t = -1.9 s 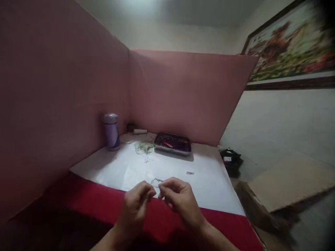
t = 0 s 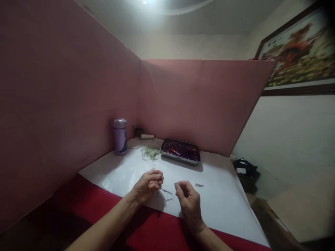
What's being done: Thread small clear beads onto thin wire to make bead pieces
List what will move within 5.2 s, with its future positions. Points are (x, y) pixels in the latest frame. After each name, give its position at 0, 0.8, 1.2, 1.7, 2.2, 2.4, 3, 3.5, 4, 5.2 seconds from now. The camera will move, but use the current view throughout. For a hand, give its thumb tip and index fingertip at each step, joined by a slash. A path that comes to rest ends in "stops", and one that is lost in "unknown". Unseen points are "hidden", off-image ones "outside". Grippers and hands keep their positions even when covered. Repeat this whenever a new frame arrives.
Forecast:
thin beading wire: (174, 184) (174, 191) (172, 192) (172, 192) stops
left hand: (162, 177)/(161, 174) (166, 180)/(166, 178) (168, 182)/(167, 181) (167, 182)/(168, 183) (168, 183)/(168, 184) (169, 183)/(169, 185) (168, 183)/(168, 184) (169, 184)/(169, 185) (170, 187)/(170, 188) (172, 187)/(171, 189)
right hand: (176, 185)/(176, 190) (175, 191)/(179, 200) (175, 193)/(178, 201) (175, 192)/(179, 202) (175, 193)/(178, 201) (175, 193)/(178, 201) (176, 195)/(179, 203) (175, 195)/(179, 202) (174, 192)/(178, 202) (174, 187)/(175, 197)

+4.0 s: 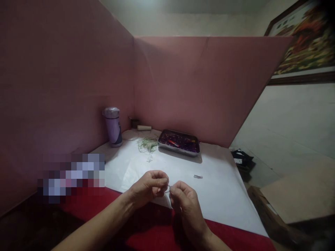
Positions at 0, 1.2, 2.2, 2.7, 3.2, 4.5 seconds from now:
right hand: (171, 187)/(176, 197) (172, 182)/(173, 191) (174, 186)/(177, 195) stops

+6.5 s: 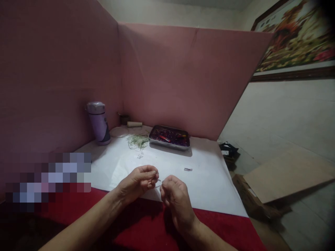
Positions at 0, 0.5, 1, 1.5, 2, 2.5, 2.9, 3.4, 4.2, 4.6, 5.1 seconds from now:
left hand: (157, 174)/(157, 174) (157, 173)/(157, 174) (157, 174)/(158, 174) (157, 176)/(159, 173) (160, 180)/(160, 178) (160, 178)/(160, 178) (157, 173)/(157, 175) stops

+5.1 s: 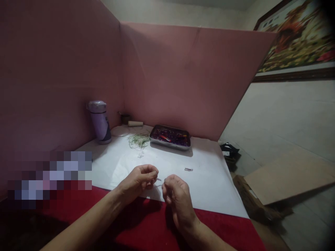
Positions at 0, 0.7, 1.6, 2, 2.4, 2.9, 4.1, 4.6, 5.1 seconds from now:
thin beading wire: (162, 181) (161, 180) (162, 180) (163, 180) (161, 180) (160, 180) (160, 177) (164, 165) (172, 161)
left hand: (158, 174)/(157, 175) (160, 177)/(160, 177) (160, 179)/(159, 176) (160, 179)/(159, 172) (159, 176)/(158, 169) (159, 176)/(158, 169) (161, 177)/(160, 178) (155, 166)/(152, 168) (147, 158)/(143, 164)
right hand: (167, 180)/(169, 188) (164, 180)/(167, 187) (165, 180)/(168, 188) (165, 179)/(168, 185) (163, 178)/(165, 184) (162, 183)/(164, 189) (162, 176)/(163, 184) (175, 165)/(175, 168) (190, 157)/(191, 161)

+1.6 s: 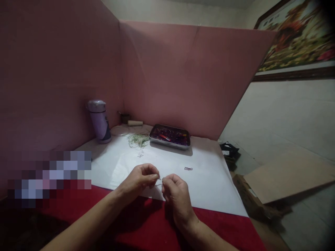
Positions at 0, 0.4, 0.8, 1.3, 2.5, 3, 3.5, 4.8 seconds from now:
thin beading wire: (161, 179) (163, 179) (160, 179) (159, 179) (160, 176) (164, 165) (171, 161) (172, 156)
left hand: (159, 178)/(159, 175) (159, 178)/(159, 171) (158, 175)/(157, 169) (158, 175)/(157, 168) (160, 176)/(159, 177) (154, 165)/(151, 168) (146, 158)/(142, 163) (160, 154)/(157, 158)
right hand: (164, 179)/(167, 187) (164, 178)/(168, 184) (163, 177)/(165, 183) (162, 182)/(164, 188) (161, 175)/(162, 183) (175, 164)/(175, 167) (189, 156)/(190, 160) (183, 155)/(183, 159)

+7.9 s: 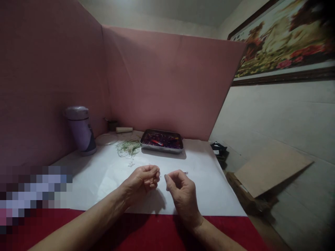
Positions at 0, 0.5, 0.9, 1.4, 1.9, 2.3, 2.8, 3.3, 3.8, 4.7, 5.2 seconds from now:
thin beading wire: (164, 176) (164, 176) (164, 176) (162, 177) (162, 178) (160, 176) (161, 170) (160, 172) (160, 180) (161, 178) (162, 176)
left hand: (159, 169)/(158, 174) (160, 169)/(157, 173) (159, 169)/(157, 174) (160, 171)/(158, 174) (162, 174)/(156, 178) (158, 168)/(152, 174) (153, 165)/(148, 170) (160, 171)/(156, 175) (156, 166)/(153, 172) (136, 160)/(137, 163) (158, 169)/(157, 169)
right hand: (167, 176)/(168, 183) (166, 177)/(167, 184) (167, 176)/(168, 184) (165, 179)/(166, 185) (164, 178)/(165, 185) (166, 174)/(165, 181) (172, 168)/(170, 174) (166, 172)/(163, 176) (161, 178)/(163, 183) (163, 177)/(164, 182) (164, 175)/(165, 180)

